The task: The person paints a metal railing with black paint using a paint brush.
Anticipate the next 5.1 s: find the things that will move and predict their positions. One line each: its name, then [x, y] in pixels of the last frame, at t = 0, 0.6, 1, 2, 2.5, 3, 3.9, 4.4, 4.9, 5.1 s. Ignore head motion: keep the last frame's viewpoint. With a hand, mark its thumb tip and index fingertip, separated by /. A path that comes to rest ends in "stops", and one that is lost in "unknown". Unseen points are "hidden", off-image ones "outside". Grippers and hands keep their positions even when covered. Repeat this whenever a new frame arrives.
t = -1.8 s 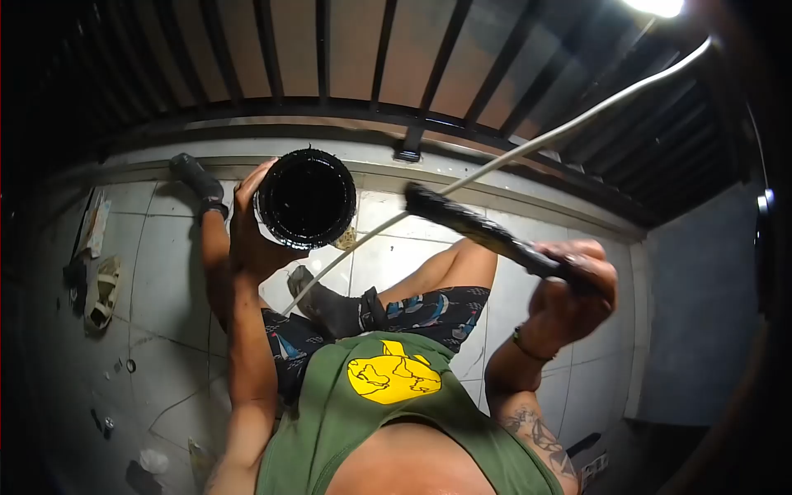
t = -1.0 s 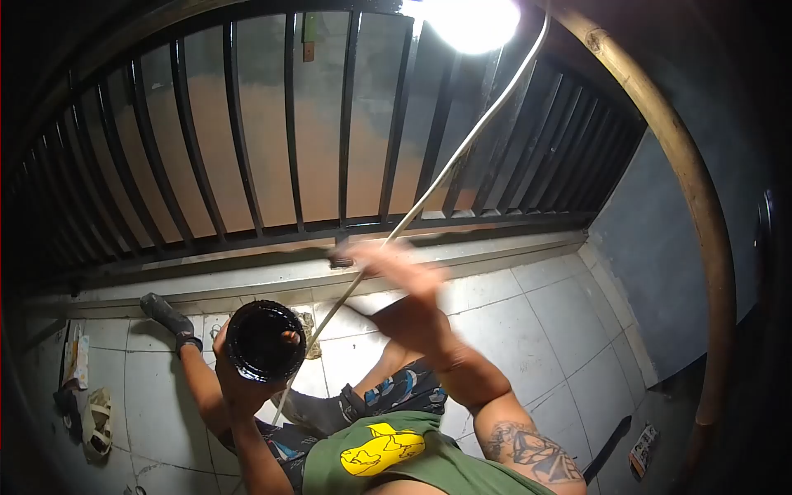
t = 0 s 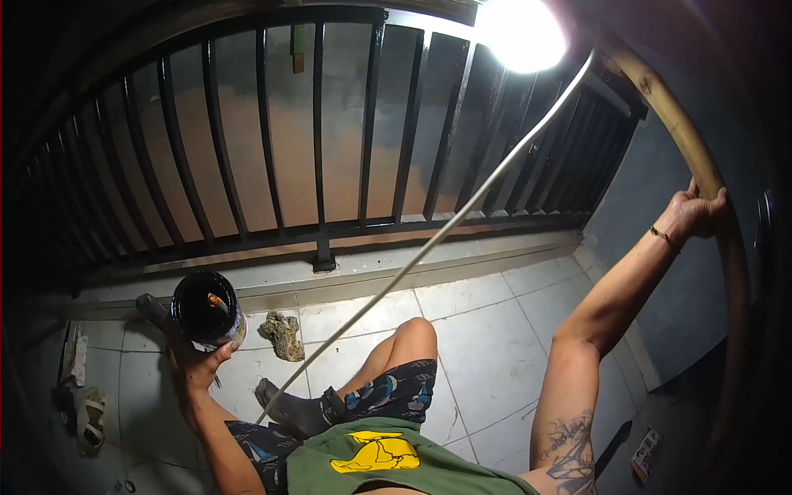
can of black paint: [209, 313] [206, 258] [147, 232] [93, 228] [98, 240] [102, 254] [143, 257] [168, 226] [178, 255] [179, 250]
paint brush: [215, 302] [198, 227] [130, 185] [84, 190] [62, 194] [62, 207] [95, 201] [132, 145] [128, 163] [142, 155]
bamboo pole with light bulb: [720, 210] [727, 227] [726, 242] [697, 224] [694, 218] [698, 214] [707, 165] stops
left hand: [231, 347]/[189, 311] [220, 296]/[182, 237] [132, 259]/[147, 259] [134, 270]/[139, 267] [110, 268]/[114, 266] [94, 270]/[97, 266] [127, 295]/[124, 274] [169, 240]/[137, 220] [189, 266]/[136, 246] [185, 256]/[145, 245]
right hand: [720, 184]/[719, 196] [721, 182]/[725, 195] [716, 167]/[717, 179] [695, 178]/[697, 196] [688, 170]/[696, 188] [692, 165]/[697, 181] [485, 316]/[493, 308] [470, 365]/[473, 350] [445, 361]/[447, 349] [457, 372]/[457, 361]

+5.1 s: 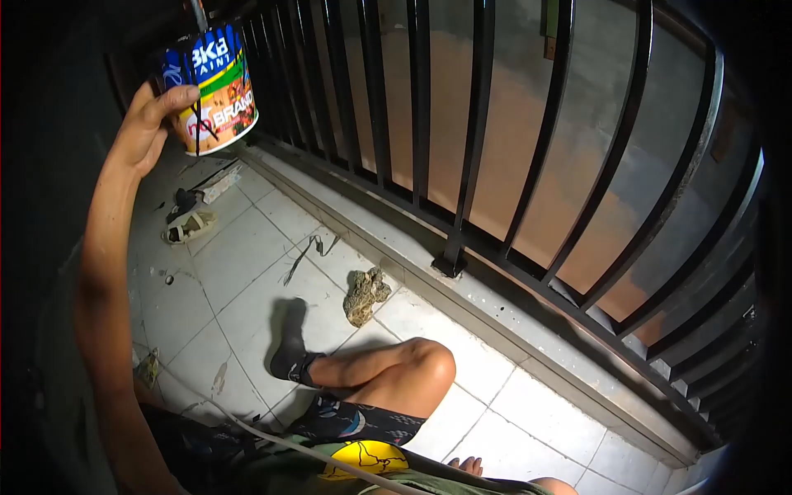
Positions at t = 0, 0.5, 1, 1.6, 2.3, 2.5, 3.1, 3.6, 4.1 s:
can of black paint: [210, 89] [272, 59] [277, 56] [101, 137] [124, 109] [182, 117] [402, 114] [444, 11] [375, 19]
paint brush: [199, 16] hidden hidden hidden [112, 13] [176, 17] [474, 69] outside outside
left hand: [190, 87]/[198, 77] [262, 43]/[267, 42] [243, 26]/[252, 24] [78, 96]/[91, 73] [93, 130]/[126, 89] [146, 146]/[182, 70] [379, 191]/[388, 77] [445, 84]/outside [383, 78]/[344, 14]

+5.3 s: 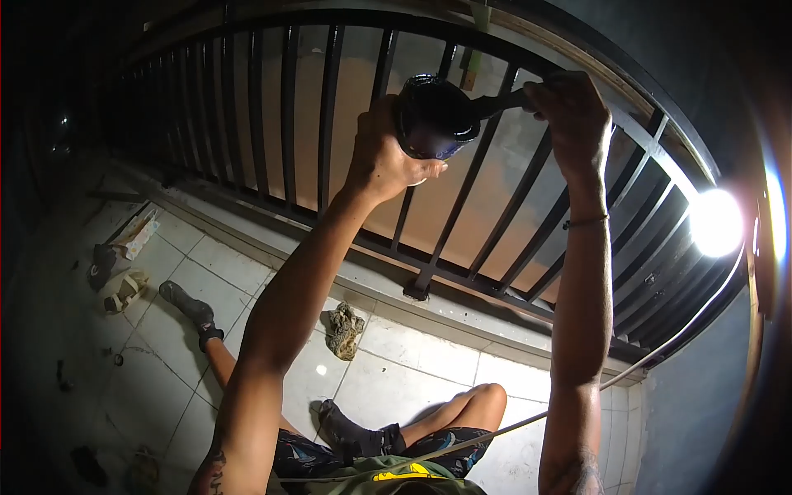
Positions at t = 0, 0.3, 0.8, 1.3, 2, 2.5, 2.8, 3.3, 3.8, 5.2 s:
can of black paint: [437, 120] [445, 148] [441, 136] [439, 134] [467, 108] [452, 88] [435, 98] [389, 121] [389, 135] [330, 143]
paint brush: [497, 104] [491, 111] [503, 119] [499, 106] [526, 91] [572, 37] [613, 54] [525, 3] [680, 121] outside
left hand: [443, 167]/[412, 101] [441, 191]/[422, 113] [441, 180]/[421, 113] [441, 174]/[420, 106] [472, 142]/[441, 86] [464, 116]/[423, 65] [443, 129]/[412, 76] [406, 148]/[366, 92] [402, 162]/[365, 109] [343, 172]/[309, 123]
right hand: [535, 84]/[545, 79] [510, 113]/[520, 99] [515, 109]/[527, 98] [516, 111]/[521, 95] [573, 82]/[564, 77] [595, 45]/[590, 40] [630, 71]/[633, 73] [545, 13]/[550, 12] [671, 120]/[667, 120] outside/[513, 1]

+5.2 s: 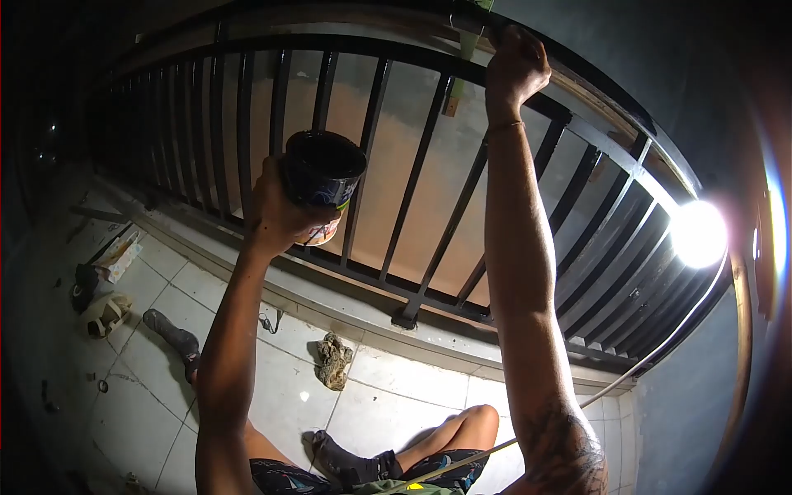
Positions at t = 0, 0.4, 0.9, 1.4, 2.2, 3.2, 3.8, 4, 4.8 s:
can of black paint: [322, 183] [317, 183] [309, 184] [318, 185] [315, 185] [293, 188] [312, 190] [314, 191] [380, 191]
paint brush: [491, 27] [486, 24] [471, 21] [485, 25] [532, 39] [487, 26] [549, 55] [550, 54] [580, 70]
left hand: [336, 215]/[299, 161] [332, 213]/[294, 160] [324, 215]/[285, 160] [330, 215]/[293, 162] [330, 215]/[292, 163] [309, 216]/[272, 164] [324, 220]/[289, 166] [326, 221]/[292, 166] [399, 223]/[360, 161]
right hand: [511, 29]/[512, 31] [506, 29]/[507, 31] [479, 25]/[486, 24] [492, 32]/[496, 30] [551, 47]/[552, 47] [502, 33]/[507, 39] [560, 63]/[563, 63] [559, 63]/[560, 62] [589, 81]/[592, 84]

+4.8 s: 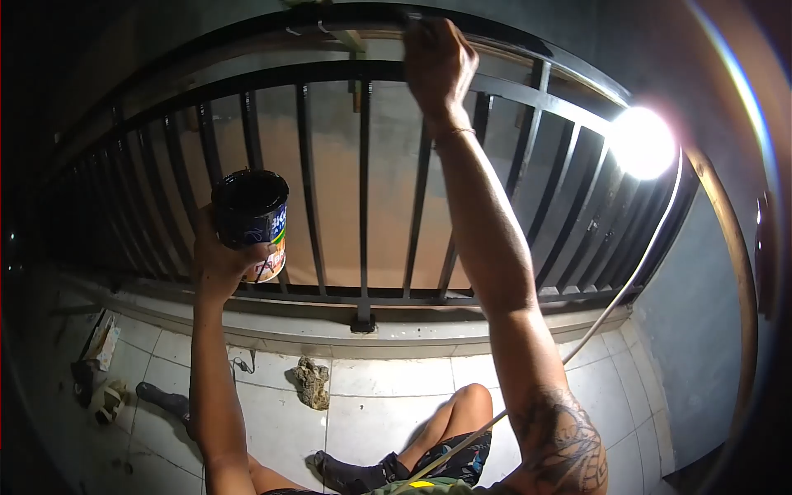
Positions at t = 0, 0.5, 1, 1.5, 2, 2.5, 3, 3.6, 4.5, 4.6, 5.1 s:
can of black paint: [251, 223] [296, 217] [237, 246] [226, 249] [232, 246] [235, 244] stops
paint brush: [408, 21] [560, 64] [355, 50] [463, 64] [515, 77] [457, 61] [460, 65] [451, 64] [513, 56] [554, 71] [555, 98]
left hand: [272, 246]/[232, 202] [318, 247]/[274, 196] [256, 273]/[223, 232] [247, 272]/[225, 243] [250, 268]/[216, 226] [250, 268]/[215, 222] [252, 265]/[218, 222] [248, 264]/[214, 221] [258, 263]/[225, 217] [261, 263]/[224, 214] [255, 264]/[221, 222]
right hand: [422, 28]/[427, 29] [562, 75]/[560, 73] [376, 73]/[383, 64] [472, 78]/[477, 78] [512, 94]/[517, 93] [468, 86]/[476, 82] [474, 85]/[481, 79] [467, 81]/[475, 78] [523, 63]/[524, 63] [553, 76]/[552, 76] [572, 117]/[572, 118]

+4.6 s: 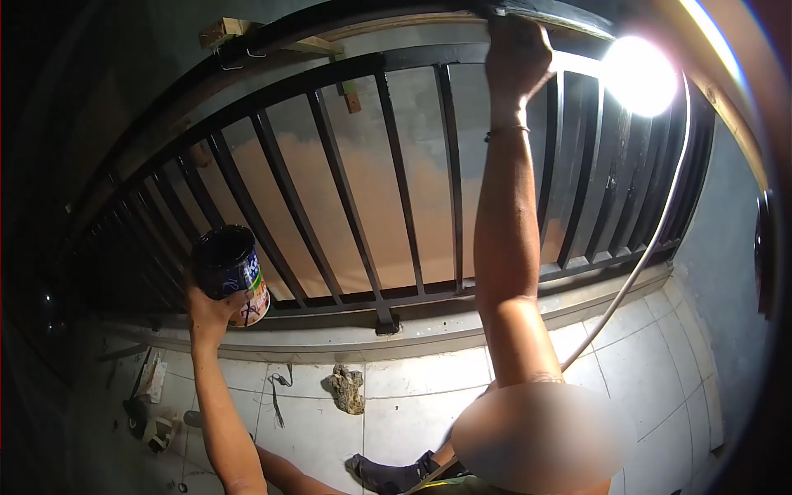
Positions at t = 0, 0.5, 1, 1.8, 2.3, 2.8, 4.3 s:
can of black paint: [231, 275] [229, 273] [226, 273] [227, 277] [228, 277] [228, 276] [288, 257]
paint brush: [495, 15] [513, 45] [519, 51] [470, 58] [368, 80] [465, 56] [289, 211]
left hand: [248, 292]/[213, 254] [246, 293]/[215, 260] [242, 291]/[209, 257] [240, 295]/[216, 266] [238, 294]/[221, 276] [240, 295]/[218, 269] [308, 279]/[268, 243]
right hand: [496, 20]/[496, 21] [539, 60]/[541, 62] [547, 64]/[542, 65] [487, 64]/[490, 70] [374, 91]/[378, 90] [450, 66]/[456, 70] [292, 194]/[290, 196]

